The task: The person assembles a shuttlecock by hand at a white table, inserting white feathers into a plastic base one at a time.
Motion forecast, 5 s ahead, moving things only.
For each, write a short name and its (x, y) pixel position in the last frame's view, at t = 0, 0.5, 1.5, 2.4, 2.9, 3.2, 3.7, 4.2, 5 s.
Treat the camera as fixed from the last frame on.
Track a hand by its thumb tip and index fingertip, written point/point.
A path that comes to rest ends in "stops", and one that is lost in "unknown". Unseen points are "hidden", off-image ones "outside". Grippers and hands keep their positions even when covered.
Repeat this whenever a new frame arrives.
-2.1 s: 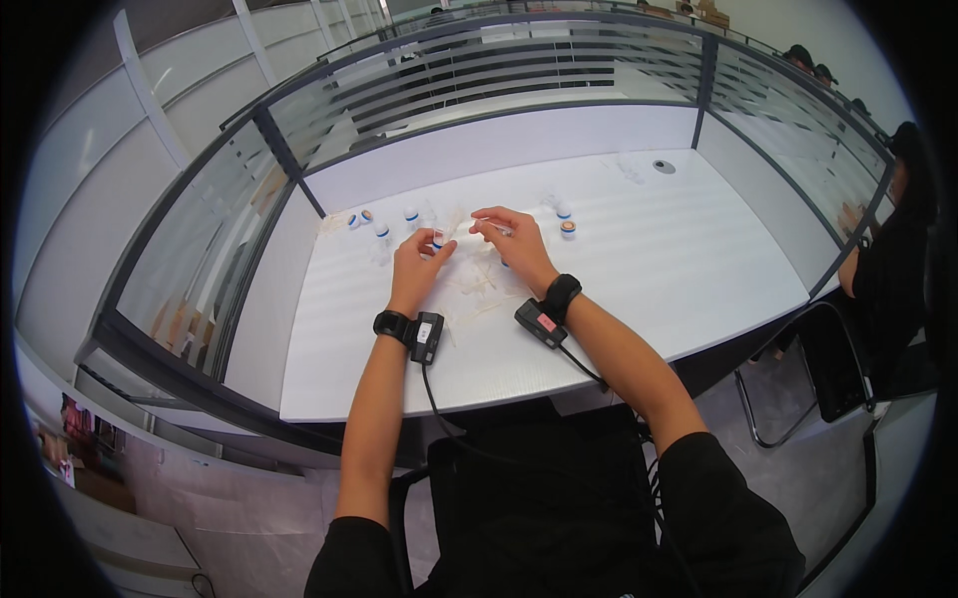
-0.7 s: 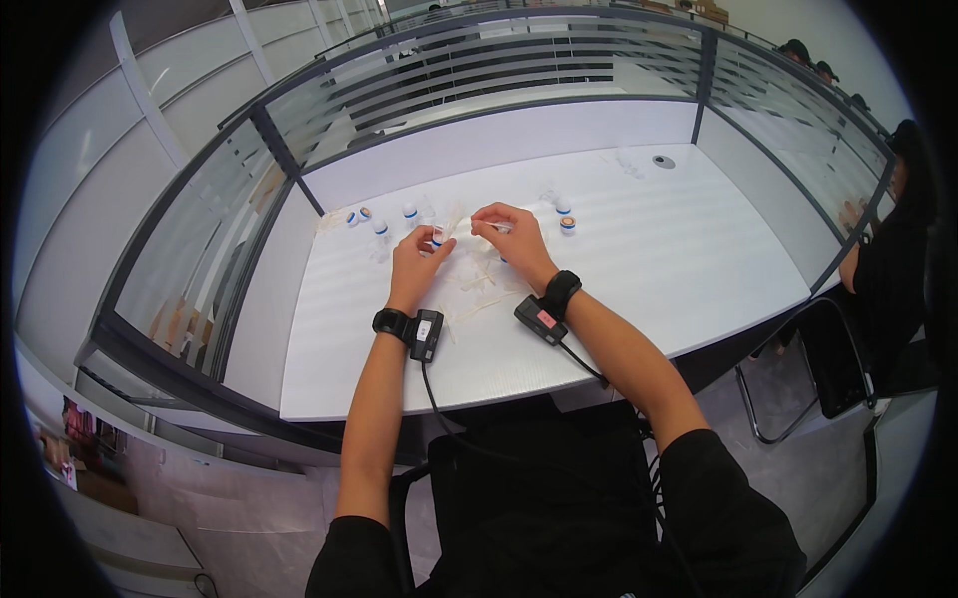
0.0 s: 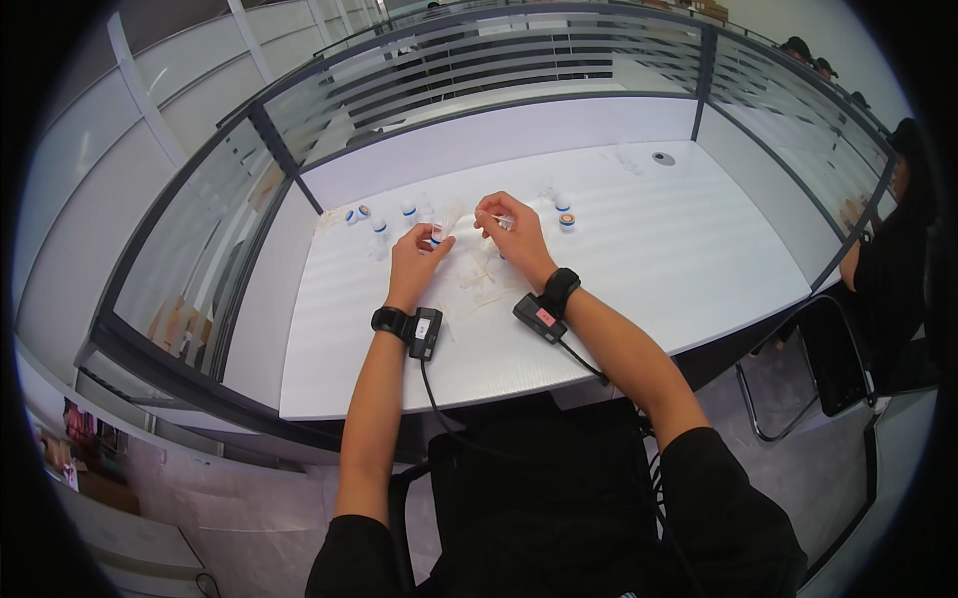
single white feather: (491, 218) (495, 216) (477, 222) (473, 228) (470, 232) stops
right hand: (477, 212)/(476, 212) (482, 209)/(482, 207) (472, 223)/(472, 219) (466, 241)/(473, 224) (467, 247)/(473, 228) (466, 249)/(472, 230) (466, 251)/(470, 232) stops

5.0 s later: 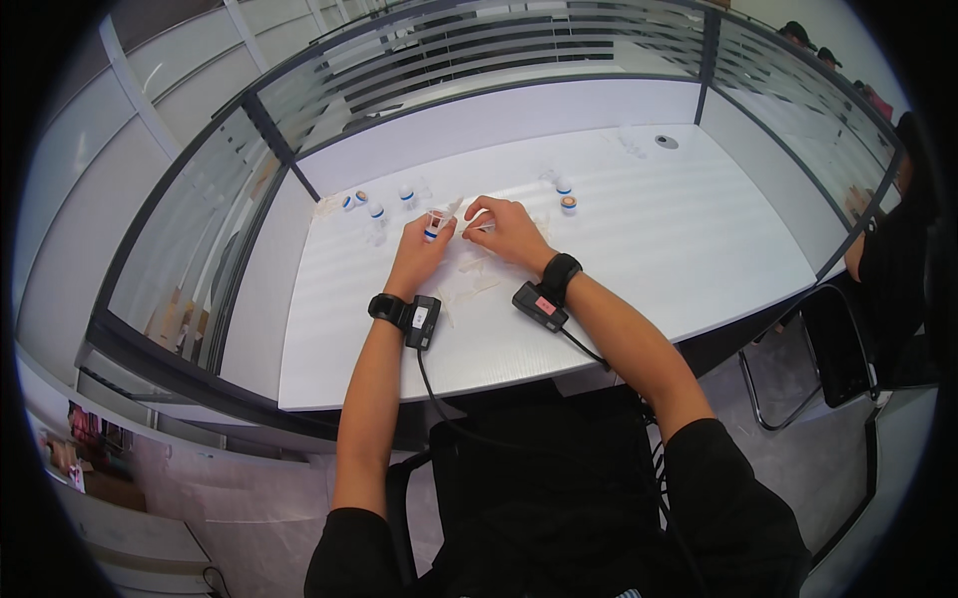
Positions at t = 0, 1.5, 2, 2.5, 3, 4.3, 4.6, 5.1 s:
partly feathered shuttlecock: (439, 221) (437, 207) (436, 207) (434, 211) (434, 215) (437, 217) (440, 213) (458, 217)
single white feather: (476, 220) (476, 224) (472, 227) (473, 229) (466, 221) (433, 305) (480, 214) (495, 215)
left hand: (454, 221)/(452, 228) (439, 218)/(429, 198) (439, 222)/(431, 206) (440, 219)/(435, 213) (437, 217)/(429, 208) (442, 231)/(430, 220) (443, 232)/(433, 222) (453, 239)/(448, 217)
right hand: (469, 235)/(471, 221) (466, 227)/(469, 231) (463, 231)/(466, 232) (465, 230)/(467, 233) (465, 225)/(463, 219) (487, 276)/(472, 280) (485, 224)/(474, 220) (505, 217)/(497, 223)

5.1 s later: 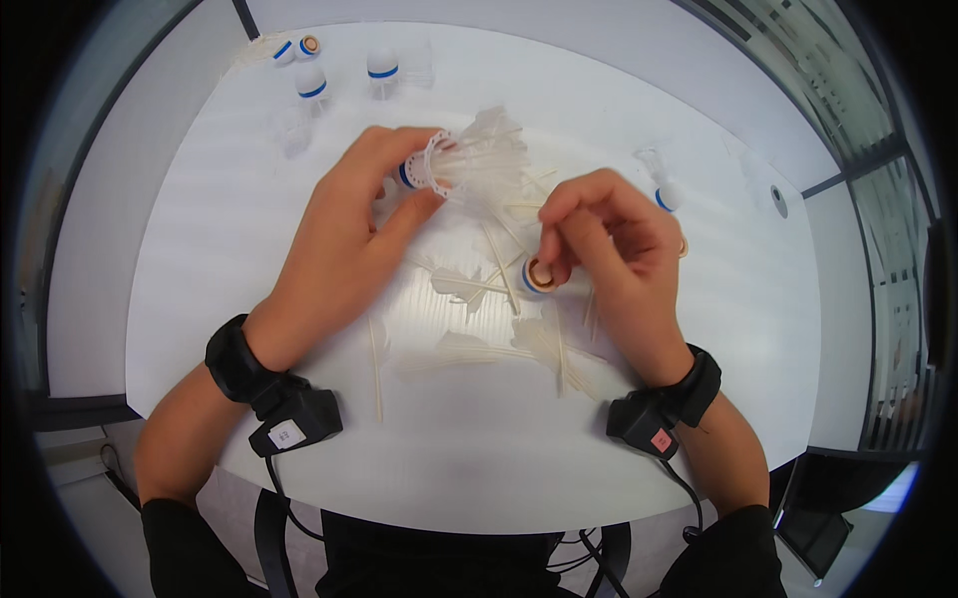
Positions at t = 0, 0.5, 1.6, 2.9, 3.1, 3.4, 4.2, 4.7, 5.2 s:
partly feathered shuttlecock: (457, 161) (463, 169) (469, 179) (469, 187) (470, 187) (470, 187) (462, 174) (393, 134) hidden
single white feather: (542, 208) (550, 217) (540, 245) (506, 252) (506, 252) (506, 252) (525, 235) (602, 194) (595, 210)
cork base with blue band: (539, 275) (539, 275) (522, 302) (507, 313) (506, 311) (507, 311) (512, 314) (501, 310) (501, 310)
left hand: (429, 206)/(436, 153) (433, 213)/(437, 177) (439, 217)/(439, 170) (435, 232)/(441, 185) (436, 232)/(442, 183) (432, 233)/(442, 182) (434, 217)/(431, 168) (413, 176)/(417, 158) unknown
right hand: (560, 224)/(536, 229) (555, 231)/(533, 234) (534, 255)/(525, 209) (514, 264)/(507, 270) (514, 265)/(507, 271) (515, 264)/(507, 271) (543, 243)/(532, 261) (597, 201)/(588, 216) (577, 239)/(591, 208)

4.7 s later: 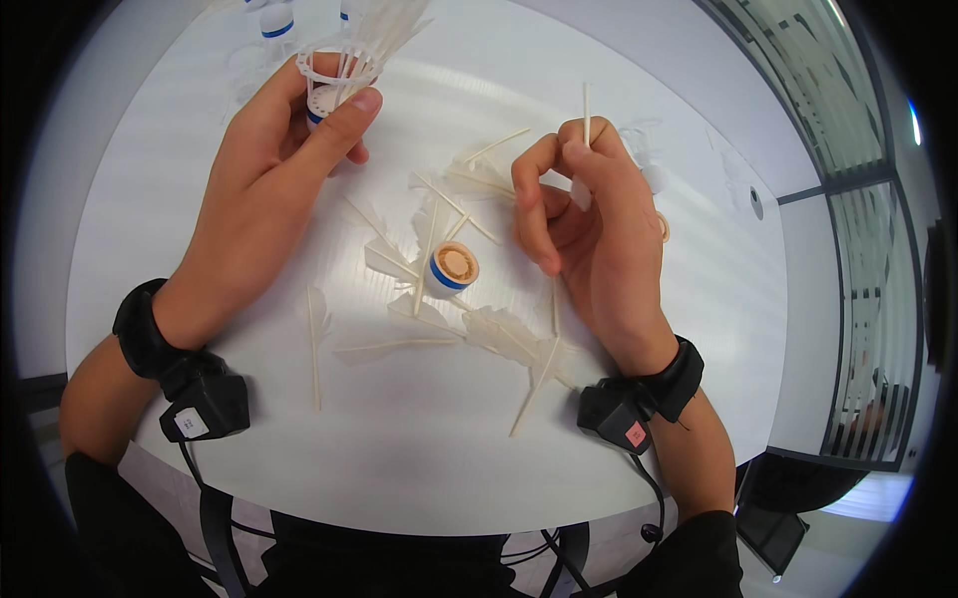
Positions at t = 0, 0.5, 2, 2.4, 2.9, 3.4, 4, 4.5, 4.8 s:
partly feathered shuttlecock: (349, 63) hidden (361, 71) (359, 75) (354, 116) (393, 189) (352, 205) (360, 301) (378, 308)
single white feather: (584, 145) (574, 163) (590, 160) (581, 164) (575, 168) (537, 205) (509, 216) (497, 223) (492, 226)
right hand: (578, 152)/(565, 169) (550, 192)/(569, 161) (552, 205)/(574, 164) (525, 206)/(566, 169) (524, 203)/(568, 179) (501, 232)/(509, 220) (455, 239)/(434, 222) (473, 311)/(468, 272) (468, 295)/(470, 266)

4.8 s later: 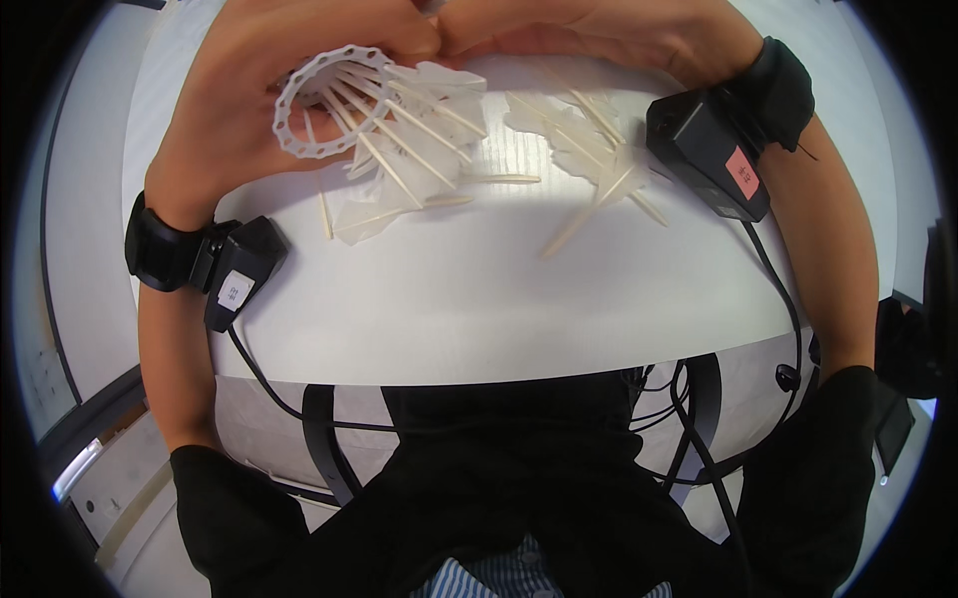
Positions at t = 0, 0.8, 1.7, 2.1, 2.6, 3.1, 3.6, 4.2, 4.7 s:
partly feathered shuttlecock: (374, 117) (373, 87) (355, 51) (364, 101) (410, 134) (406, 110) outside outside outside
single white feather: outside outside outside outside (440, 10) (450, 5) outside outside outside
left hand: (373, 123)/(400, 52) (362, 133)/(377, 42) (363, 125)/(386, 34) (344, 140)/(358, 69) (390, 121)/(407, 74) (407, 110)/(395, 81) outside outside outside
right hand: (442, 37)/(439, 13) (422, 45)/(392, 34) (425, 21)/(382, 10) (429, 16)/(403, 8) (427, 34)/(399, 17) (440, 34)/(397, 17) (436, 9)/outside outside outside

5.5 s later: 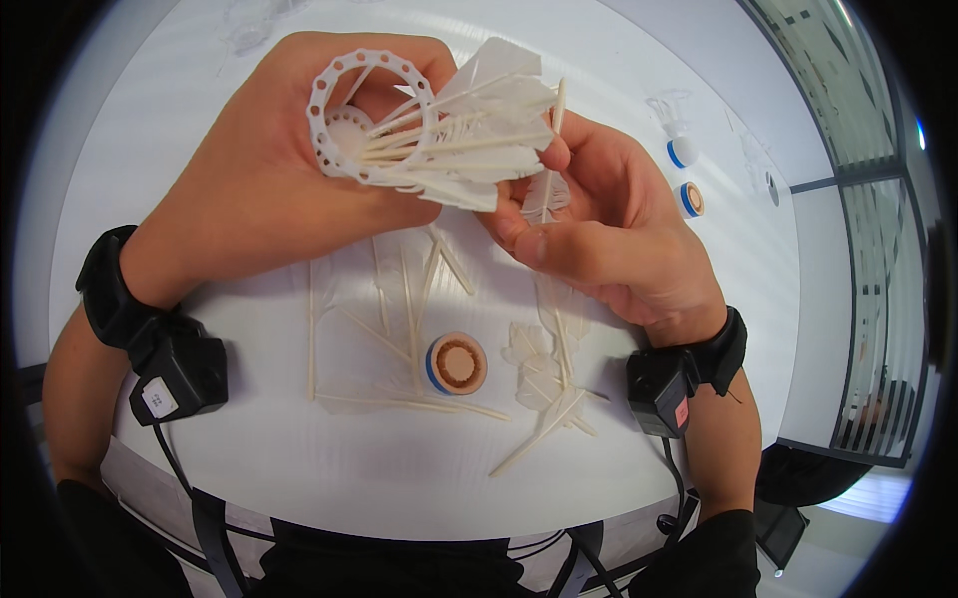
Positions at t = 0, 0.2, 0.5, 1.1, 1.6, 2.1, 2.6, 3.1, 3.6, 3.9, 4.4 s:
partly feathered shuttlecock: (421, 126) (416, 128) (413, 128) (413, 132) (411, 135) (392, 157) (373, 152) (360, 142) (356, 72) (357, 62) (379, 63)
single white feather: (551, 164) (548, 167) (546, 164) (558, 163) (554, 161) (553, 161) (559, 158) (564, 149) (582, 143) (588, 149) (576, 166)
left hand: (424, 183)/(430, 132) (415, 185)/(424, 134) (408, 185)/(419, 133) (414, 191)/(420, 138) (412, 198)/(408, 155) (385, 202)/(407, 172) (393, 214)/(421, 166) (393, 185)/(423, 150) (408, 117)/(401, 97) (402, 121)/(389, 98) (398, 128)/(375, 101)
right hand: (534, 250)/(484, 155) (541, 257)/(481, 155) (536, 255)/(480, 157) (554, 243)/(492, 148) (543, 235)/(465, 134) (549, 212)/(466, 122) (560, 214)/(511, 141) (562, 187)/(518, 129) (591, 167)/(588, 142) (580, 173)/(601, 149) (584, 246)/(595, 145)

